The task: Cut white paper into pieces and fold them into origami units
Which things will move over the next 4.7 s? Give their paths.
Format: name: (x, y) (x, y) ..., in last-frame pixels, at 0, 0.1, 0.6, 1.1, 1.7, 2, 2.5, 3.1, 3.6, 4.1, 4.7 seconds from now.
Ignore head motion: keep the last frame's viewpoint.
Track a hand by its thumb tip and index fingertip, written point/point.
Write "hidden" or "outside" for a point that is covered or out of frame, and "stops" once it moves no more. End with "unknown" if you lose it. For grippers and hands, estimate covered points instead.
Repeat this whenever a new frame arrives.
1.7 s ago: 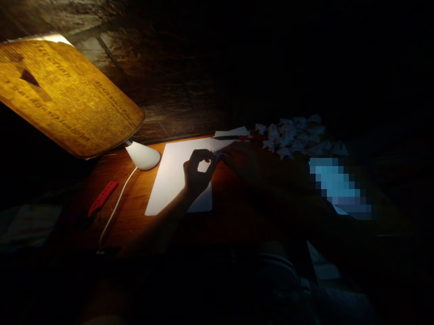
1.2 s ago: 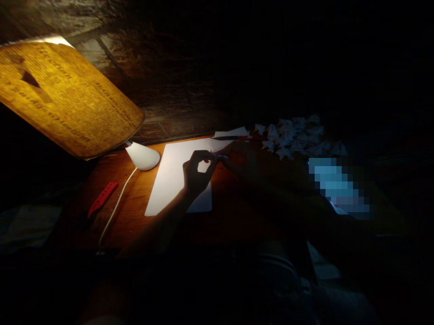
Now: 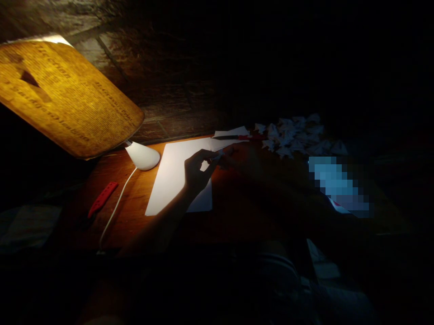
right hand: (216, 154)/(224, 160) (216, 155)/(225, 162) (219, 152)/(227, 160) (218, 153)/(228, 160) (217, 157)/(226, 157) (217, 162)/(223, 152) (225, 155)/(227, 156) (221, 157)/(223, 159) (220, 157)/(219, 155) (218, 158)/(215, 156) (214, 154)/(219, 156)

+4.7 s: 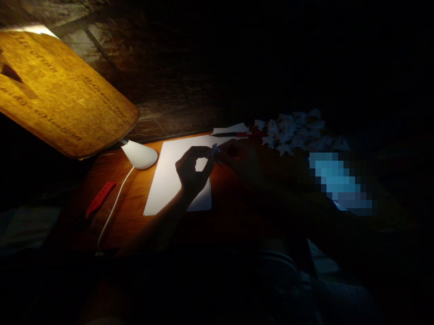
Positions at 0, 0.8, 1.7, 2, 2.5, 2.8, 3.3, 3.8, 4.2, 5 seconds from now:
right hand: (212, 152)/(217, 154) (212, 149)/(222, 155) (213, 146)/(222, 157) (215, 146)/(223, 157) (212, 150)/(224, 157) (210, 150)/(225, 158) (211, 153)/(220, 158) stops

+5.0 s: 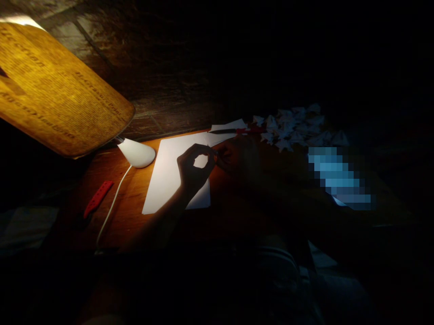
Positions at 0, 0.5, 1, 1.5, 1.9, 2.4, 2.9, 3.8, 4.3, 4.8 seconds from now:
left hand: (211, 155)/(215, 156) (214, 158)/(216, 155) (212, 155)/(214, 153) (212, 155)/(214, 154) (212, 155)/(214, 153) (215, 152)/(213, 155) (213, 150)/(209, 157) (217, 151)/(208, 160) (210, 147)/(202, 156) (218, 156)/(205, 159)
right hand: (213, 154)/(217, 155) (214, 151)/(219, 153) (211, 146)/(218, 154) (210, 147)/(224, 159) (212, 149)/(223, 159) (213, 152)/(223, 158) (213, 145)/(220, 153) (208, 157)/(217, 159) (211, 150)/(219, 155) (213, 151)/(220, 155)

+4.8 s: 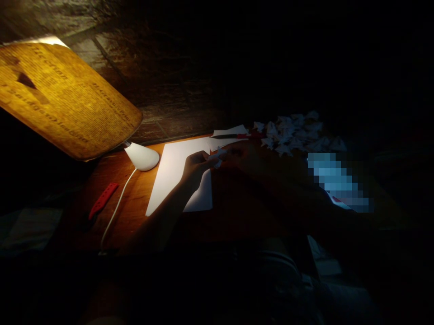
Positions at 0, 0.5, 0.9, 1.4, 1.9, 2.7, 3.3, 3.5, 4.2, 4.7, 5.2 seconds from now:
left hand: (220, 160)/(208, 163) (225, 166)/(214, 165) (228, 166)/(221, 165) (227, 165)/(216, 168) (227, 165)/(217, 168) (218, 156)/(210, 159) (212, 152)/(205, 157) (218, 162)/(212, 155) (217, 160)/(211, 159) (219, 160)/(211, 160) (216, 158)/(211, 155)

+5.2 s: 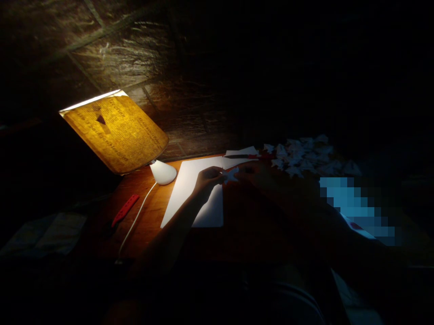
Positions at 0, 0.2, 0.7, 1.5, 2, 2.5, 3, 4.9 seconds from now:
small white folded origami star: (231, 175) (231, 179) (234, 183) (236, 187) (237, 186) (237, 185) (238, 185) hidden
left hand: (229, 177)/(224, 174) (228, 175)/(225, 174) (228, 179)/(230, 179) (237, 196)/(240, 193) (233, 191)/(238, 190) (233, 191)/(236, 190) (233, 191)/(237, 191) (232, 186)/(232, 184)
right hand: (232, 175)/(238, 177) (232, 182)/(236, 183) (236, 182)/(241, 183) (239, 191)/(242, 192) (244, 189)/(242, 188) (240, 188)/(244, 190) (238, 187)/(243, 189) unknown

